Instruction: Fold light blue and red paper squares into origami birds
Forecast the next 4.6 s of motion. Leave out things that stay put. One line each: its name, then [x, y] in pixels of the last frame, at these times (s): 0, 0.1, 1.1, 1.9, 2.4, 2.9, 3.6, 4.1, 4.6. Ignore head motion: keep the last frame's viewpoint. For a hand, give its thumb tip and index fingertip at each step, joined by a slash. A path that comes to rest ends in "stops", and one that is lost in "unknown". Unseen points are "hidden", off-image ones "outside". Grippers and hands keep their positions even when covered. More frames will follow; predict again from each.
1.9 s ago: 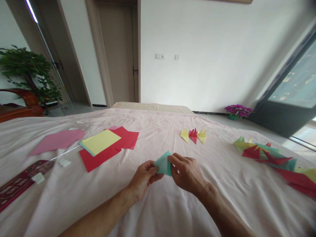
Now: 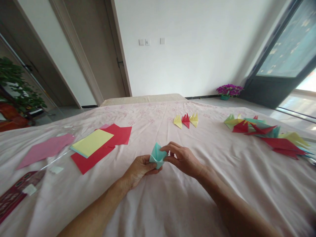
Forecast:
right hand: [165, 157]/[161, 152] [164, 157]/[162, 151] [160, 160]/[157, 154] [161, 157]/[157, 154] [161, 157]/[160, 158] [160, 158]/[159, 160] [161, 154]/[160, 157] [161, 157]/[161, 160] [159, 160]/[159, 162]

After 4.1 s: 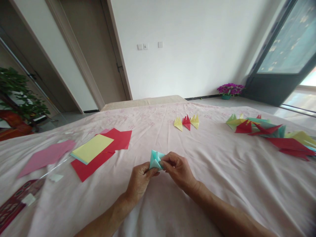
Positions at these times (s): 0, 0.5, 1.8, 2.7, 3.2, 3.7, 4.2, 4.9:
light blue origami paper: [156, 160] [156, 160] [159, 162] [164, 176] [164, 180] [161, 166] [154, 157] [155, 161]
left hand: [161, 167]/[162, 166] [160, 167]/[161, 166] [151, 169]/[157, 161] [161, 181]/[165, 185] [162, 186]/[165, 190] [160, 172]/[161, 173] [157, 164]/[156, 162] [158, 168]/[159, 163]
right hand: [160, 162]/[161, 166] [159, 165]/[160, 167] [168, 160]/[168, 163] [168, 162]/[165, 162] [168, 163]/[169, 167] [170, 152]/[171, 157] [160, 164]/[160, 166] [162, 161]/[159, 163]

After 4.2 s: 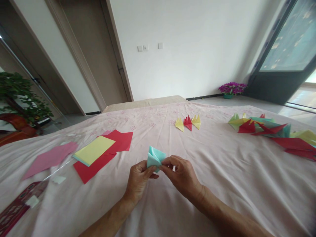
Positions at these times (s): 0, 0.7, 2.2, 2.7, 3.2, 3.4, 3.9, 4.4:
light blue origami paper: [155, 159] [156, 163] [158, 164] [155, 160] [156, 161] [157, 162] [158, 165] [158, 168]
left hand: [158, 166]/[158, 164] [159, 170]/[160, 165] [162, 168]/[164, 170] [158, 165]/[161, 165] [155, 162]/[159, 160] stops
right hand: [161, 166]/[162, 168] [163, 163]/[160, 165] [167, 155]/[165, 164] [160, 168]/[162, 168] [160, 167]/[162, 168] [160, 166]/[161, 166] stops

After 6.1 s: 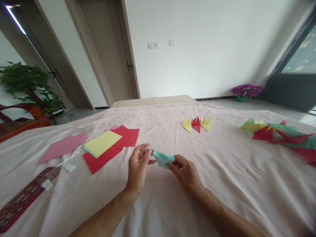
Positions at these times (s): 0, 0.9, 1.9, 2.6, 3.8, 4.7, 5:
left hand: [150, 150]/[148, 146] [162, 158]/[164, 157] [161, 159]/[154, 152] [160, 158]/[154, 153] [157, 157]/[161, 161] [164, 162]/[161, 156] [163, 161]/[161, 158]
right hand: [168, 164]/[172, 167] [173, 162]/[169, 154] [173, 163]/[172, 158] [173, 167]/[168, 167] [172, 166]/[169, 167] [174, 161]/[172, 164] [174, 161]/[171, 164]

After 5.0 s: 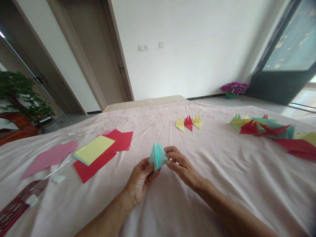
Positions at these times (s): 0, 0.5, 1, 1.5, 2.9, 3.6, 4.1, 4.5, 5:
light blue origami paper: [158, 157] [158, 159] [159, 159] [156, 158] [155, 161] [156, 162] [155, 160] [156, 161] [156, 163]
left hand: [156, 163]/[154, 159] [158, 167]/[155, 162] [161, 169]/[158, 164] [158, 165]/[155, 162] [160, 168]/[162, 165] [159, 167]/[160, 161] [156, 165]/[159, 163] [158, 167]/[159, 164] [158, 169]/[159, 164]
right hand: [165, 161]/[163, 165] [164, 163]/[162, 161] [166, 159]/[168, 160] [166, 162]/[161, 159] [163, 166]/[160, 164] [163, 167]/[159, 169] [164, 159]/[163, 163] [163, 160]/[163, 165] [162, 163]/[161, 170]

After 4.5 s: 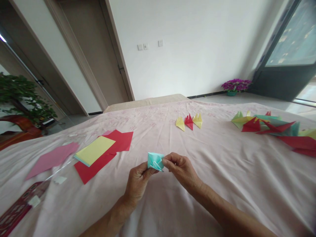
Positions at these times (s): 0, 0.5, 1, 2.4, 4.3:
light blue origami paper: [156, 161] [156, 164] [158, 163] [161, 162] [158, 155]
left hand: [157, 167]/[159, 164] [157, 169]/[159, 164] [158, 169]/[154, 154] [160, 169]/[157, 155] [154, 165]/[153, 160]

